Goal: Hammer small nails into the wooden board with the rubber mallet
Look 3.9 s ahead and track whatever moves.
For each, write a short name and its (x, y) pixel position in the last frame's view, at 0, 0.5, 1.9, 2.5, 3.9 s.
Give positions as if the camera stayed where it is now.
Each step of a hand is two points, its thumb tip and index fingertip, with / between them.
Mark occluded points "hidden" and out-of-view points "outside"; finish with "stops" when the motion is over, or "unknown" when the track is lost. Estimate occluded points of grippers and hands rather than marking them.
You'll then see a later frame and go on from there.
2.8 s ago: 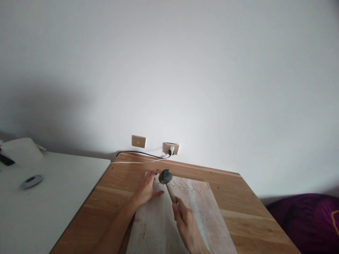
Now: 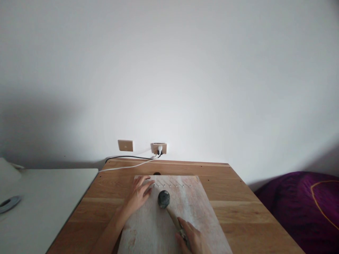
rubber mallet: (174, 219) (175, 218) (188, 220) (254, 226) (254, 226)
left hand: (149, 189)/(155, 182) (148, 188)/(153, 184) (149, 187)/(152, 185) (149, 187)/(152, 185) (143, 243)/(148, 218)
right hand: (177, 233)/(175, 220) (177, 232)/(175, 221) (194, 238)/(191, 227) (187, 239)/(186, 224) (199, 224)/(197, 211)

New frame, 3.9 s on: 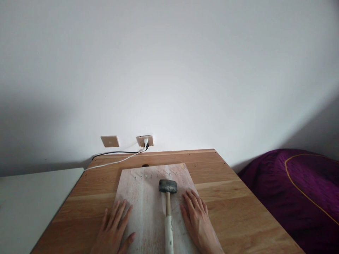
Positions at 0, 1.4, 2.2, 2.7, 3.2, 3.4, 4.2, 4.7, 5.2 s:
pale wooden board with nails: (159, 206) (162, 207) (215, 199) (220, 200) (217, 197) stops
left hand: (131, 231)/(134, 208) (145, 226)/(144, 202) (209, 216)/(203, 197) (205, 218)/(206, 204) (135, 186)/(139, 178) (132, 188)/(137, 181) stops
right hand: (183, 206)/(182, 196) (185, 206)/(185, 193) (239, 193)/(236, 186) (243, 187)/(239, 183) (145, 187)/(142, 179) (140, 190)/(136, 182) (141, 191)/(137, 185) stops

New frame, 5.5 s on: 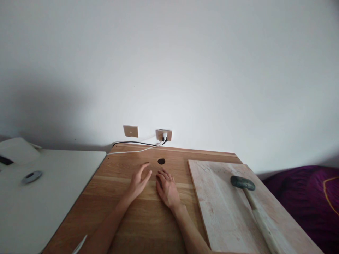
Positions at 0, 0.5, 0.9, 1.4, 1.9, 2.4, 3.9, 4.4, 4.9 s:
left hand: (149, 171)/(150, 166) (139, 165)/(141, 163) (145, 168)/(144, 167) stops
right hand: (159, 181)/(154, 176) (159, 178)/(157, 173) (176, 168)/(174, 169) (172, 170)/(171, 169) (174, 169)/(173, 169) (172, 170)/(171, 169) (155, 183)/(153, 180) (153, 185)/(149, 185) (153, 185)/(150, 185)

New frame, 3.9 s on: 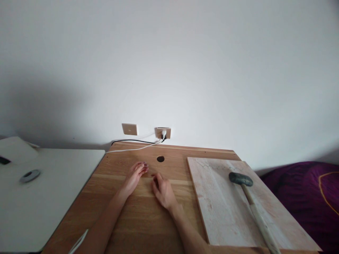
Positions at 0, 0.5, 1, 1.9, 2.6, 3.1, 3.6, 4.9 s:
left hand: (145, 165)/(144, 164) (145, 165)/(144, 165) (145, 165)/(144, 165) (144, 165)/(144, 165) (144, 165)/(144, 165) (136, 160)/(139, 161) (128, 160)/(136, 160) (138, 164)/(140, 162)
right hand: (154, 180)/(152, 178) (152, 183)/(148, 183) (152, 183)/(149, 182) (152, 183)/(148, 183) (229, 183)/(229, 178) (257, 194)/(259, 193) (263, 193)/(265, 190) (258, 191)/(266, 192)

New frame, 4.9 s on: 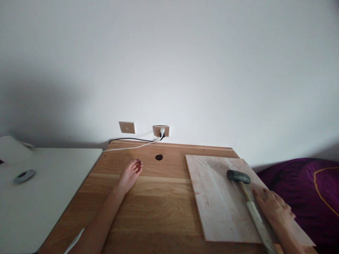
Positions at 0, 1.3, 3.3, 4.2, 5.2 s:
pale wooden board with nails: (236, 195) (228, 195) (181, 195) (170, 193) (168, 194)
right hand: (255, 188)/(263, 188) (248, 188)/(254, 187) (205, 183)/(208, 179) (196, 198)/(200, 188) (176, 202)/(171, 184)

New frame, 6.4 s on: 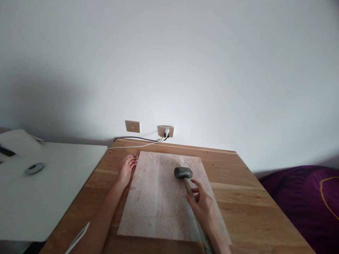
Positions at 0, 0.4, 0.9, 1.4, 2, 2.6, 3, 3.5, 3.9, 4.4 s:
rubber mallet: (192, 196) (196, 192) (202, 193) (232, 200) stops
left hand: (132, 157)/(133, 157) (133, 157)/(133, 156) (133, 157)/(133, 157) (133, 157)/(134, 156) (133, 158)/(134, 157) (136, 158)/(136, 157) (150, 159)/(149, 156) (152, 162)/(157, 158) stops
right hand: (190, 194)/(190, 181) (196, 189)/(197, 179) (200, 191)/(202, 181) (228, 199)/(229, 188) (231, 195)/(230, 186) (228, 193)/(229, 186) (198, 168)/(196, 165) (192, 164)/(189, 162) stops

